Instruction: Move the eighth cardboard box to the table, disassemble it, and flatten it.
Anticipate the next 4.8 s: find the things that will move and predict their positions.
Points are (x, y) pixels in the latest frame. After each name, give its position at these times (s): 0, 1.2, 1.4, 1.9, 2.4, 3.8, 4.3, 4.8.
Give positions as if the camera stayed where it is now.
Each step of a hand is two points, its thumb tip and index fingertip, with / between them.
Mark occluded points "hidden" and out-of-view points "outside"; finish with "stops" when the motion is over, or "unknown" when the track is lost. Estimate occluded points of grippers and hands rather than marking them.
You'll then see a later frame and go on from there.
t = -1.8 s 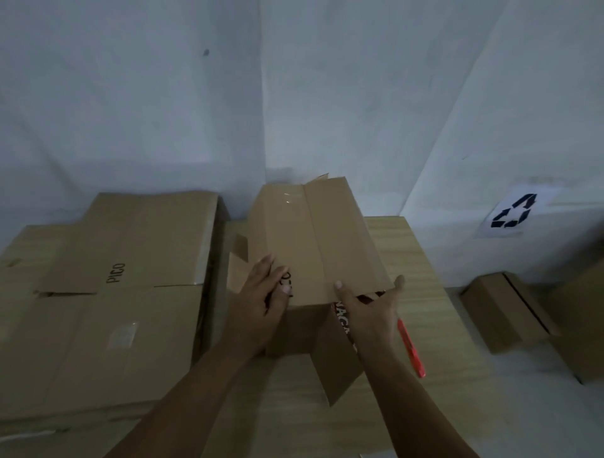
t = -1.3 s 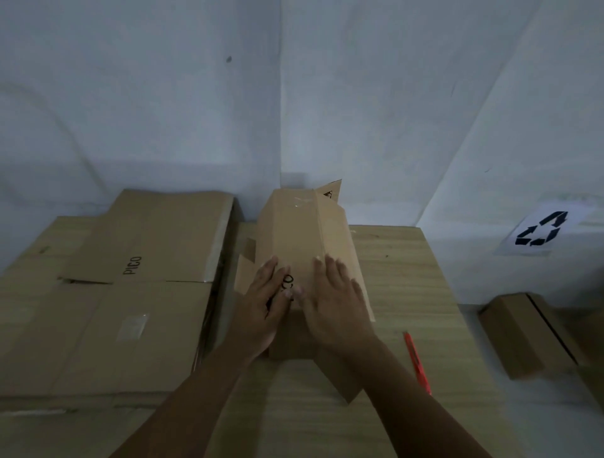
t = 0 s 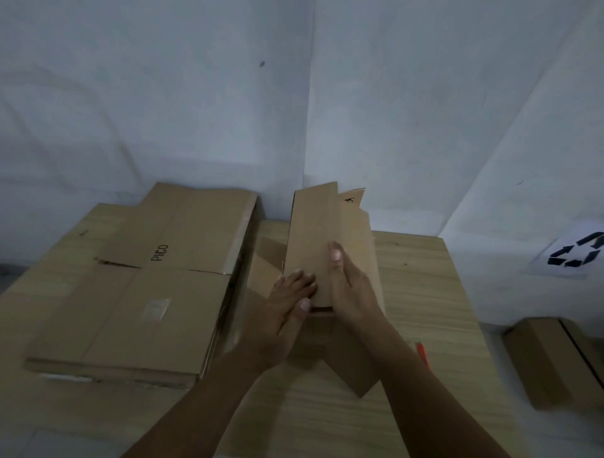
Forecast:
brown PICO cardboard box with printed inner flaps: (323, 279) (321, 269) (325, 267) (317, 266) (304, 245) (317, 332) (302, 319) (164, 291)
left hand: (305, 298)/(312, 280) (263, 278)/(250, 258) (305, 243)/(290, 222) (294, 198)/(271, 186) (306, 278)/(299, 255) (280, 326)/(259, 329) (248, 304)/(236, 280) (132, 281)/(118, 252)
right hand: (335, 250)/(334, 236) (306, 277)/(315, 254) (305, 285)/(312, 260) (303, 293)/(310, 281) (307, 266)/(314, 243) (352, 344)/(379, 324) (360, 325)/(374, 304) (249, 290)/(269, 270)

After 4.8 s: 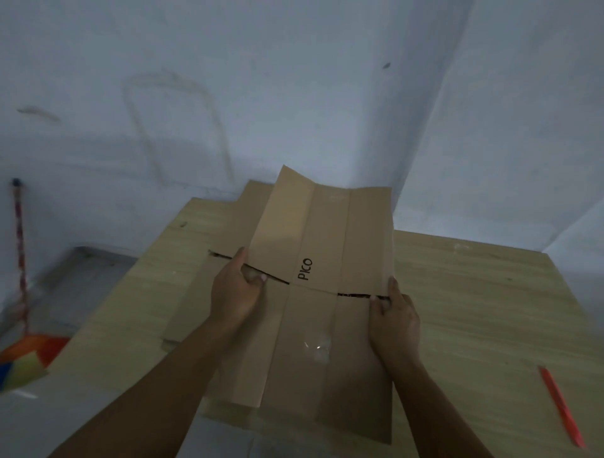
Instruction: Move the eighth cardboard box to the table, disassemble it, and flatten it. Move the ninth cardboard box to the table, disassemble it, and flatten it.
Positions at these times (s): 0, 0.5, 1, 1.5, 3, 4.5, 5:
brown PICO cardboard box with printed inner flaps: (310, 290) (268, 267) (268, 271) (271, 257) stops
left hand: (263, 276)/(248, 247) (224, 256)/(210, 236) (226, 266)/(213, 253) (312, 267)/(319, 258) outside outside outside
right hand: (377, 295)/(393, 276) (315, 266)/(333, 252) (308, 273)/(329, 264) (366, 285)/(388, 285) outside outside outside

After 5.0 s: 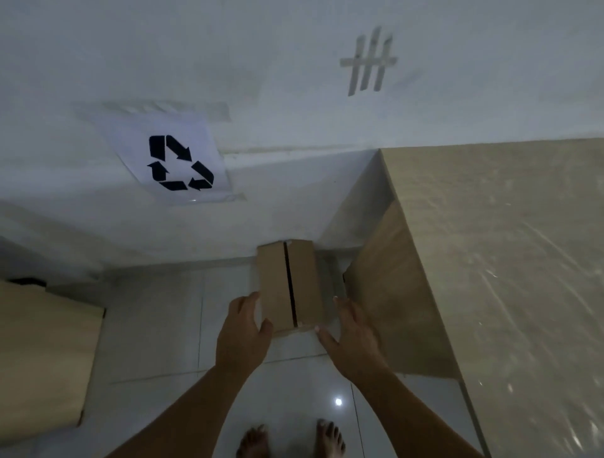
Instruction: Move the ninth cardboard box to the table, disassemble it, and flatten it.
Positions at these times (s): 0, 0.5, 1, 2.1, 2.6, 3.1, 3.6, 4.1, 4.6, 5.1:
brown PICO cardboard box with taped seam: (290, 285) (290, 285) (288, 283) (225, 310) outside outside outside outside outside outside
left hand: (268, 320)/(257, 292) (281, 306)/(270, 291) (284, 302)/(267, 291) (193, 364)/(148, 340) outside outside unknown
right hand: (318, 324)/(338, 292) (302, 306)/(310, 292) (301, 299)/(316, 282) (246, 359)/(285, 293) outside/(54, 436) outside outside outside outside outside

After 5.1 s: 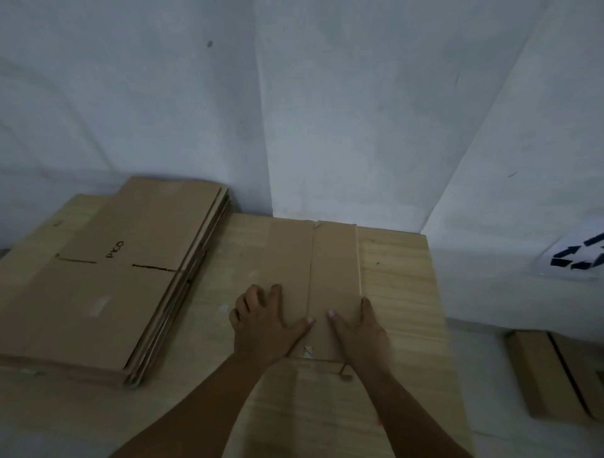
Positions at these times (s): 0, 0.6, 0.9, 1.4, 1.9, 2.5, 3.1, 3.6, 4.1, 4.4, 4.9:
brown PICO cardboard box with taped seam: (311, 293) (310, 269) (306, 255) (274, 254) (263, 243) (281, 253) (283, 262) stops
red utility knife: (379, 386) (379, 386) (379, 386) (379, 386) (379, 386) (379, 386) (369, 362) (360, 342) (282, 333) stops
left hand: (310, 316)/(276, 287) (300, 282)/(277, 262) (272, 269)/(278, 264) (242, 236)/(246, 243) (300, 277)/(260, 227) (237, 278)/(245, 253) (234, 286)/(240, 265) (235, 287)/(242, 266) (241, 310)/(243, 286) (245, 303)/(245, 285) (245, 299)/(246, 283)
right hand: (331, 310)/(359, 298) (355, 273)/(358, 268) (329, 251)/(336, 239) (270, 242)/(295, 244) (300, 287)/(289, 288) (303, 290)/(325, 278) (365, 371)/(373, 346) (355, 361)/(353, 354) (283, 338)/(290, 331) stops

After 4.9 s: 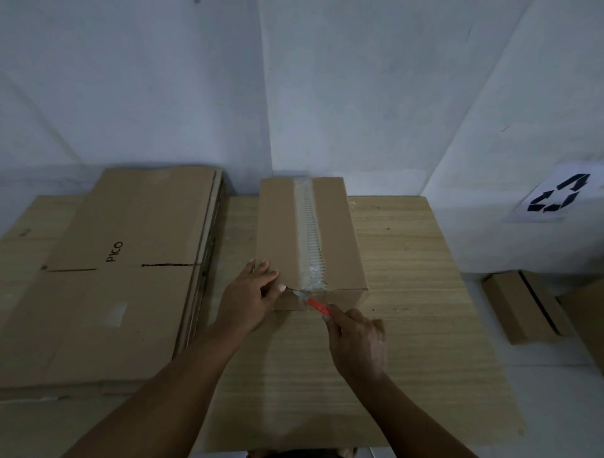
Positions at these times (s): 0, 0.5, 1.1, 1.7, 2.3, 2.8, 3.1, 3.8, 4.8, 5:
brown PICO cardboard box with taped seam: (309, 241) (309, 241) (309, 241) (312, 245) (312, 239) (312, 239) (312, 239) (318, 244) (310, 277) (305, 280)
red utility knife: (319, 307) (328, 304) (375, 310) (334, 211) (304, 184) (301, 186) (310, 221) (334, 295) (338, 202) (327, 185)
left hand: (281, 283)/(275, 267) (275, 282)/(274, 272) (284, 282)/(280, 278) (284, 255)/(284, 240) (288, 254)/(292, 237) (287, 254)/(292, 237) (294, 245)/(292, 233) (296, 250)/(292, 233) (286, 243)/(283, 240) (283, 211)/(276, 202)
right hand: (326, 318)/(328, 307) (339, 312)/(340, 310) (374, 315)/(374, 309) (336, 222)/(338, 207) (311, 197)/(307, 184) (308, 198)/(304, 190) (317, 231)/(315, 233) (343, 312)/(336, 289) (354, 205)/(342, 203) (340, 187)/(331, 184)

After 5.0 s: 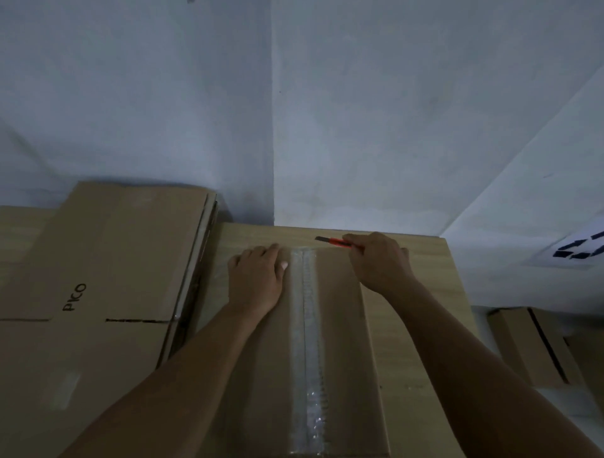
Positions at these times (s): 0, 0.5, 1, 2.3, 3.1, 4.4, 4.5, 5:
brown PICO cardboard box with taped seam: (304, 349) (305, 337) (305, 337) (305, 337) (310, 344) (328, 346) (331, 340) (345, 325)
red utility knife: (340, 243) (314, 236) (302, 238) (356, 238) (407, 396) outside outside hidden
left hand: (283, 259)/(275, 245) (275, 255)/(273, 254) (275, 256)/(272, 251) (275, 256)/(273, 249) (283, 369)/(272, 337) (283, 370)/(278, 336) (289, 369)/(283, 336) (331, 358)/(297, 295)
right hand: (355, 242)/(342, 233) (323, 233)/(315, 231) (311, 230)/(297, 229) (374, 251)/(358, 230) (406, 413)/(410, 391) (428, 379)/(433, 354) (424, 393)/(432, 372) (370, 379)/(401, 348)

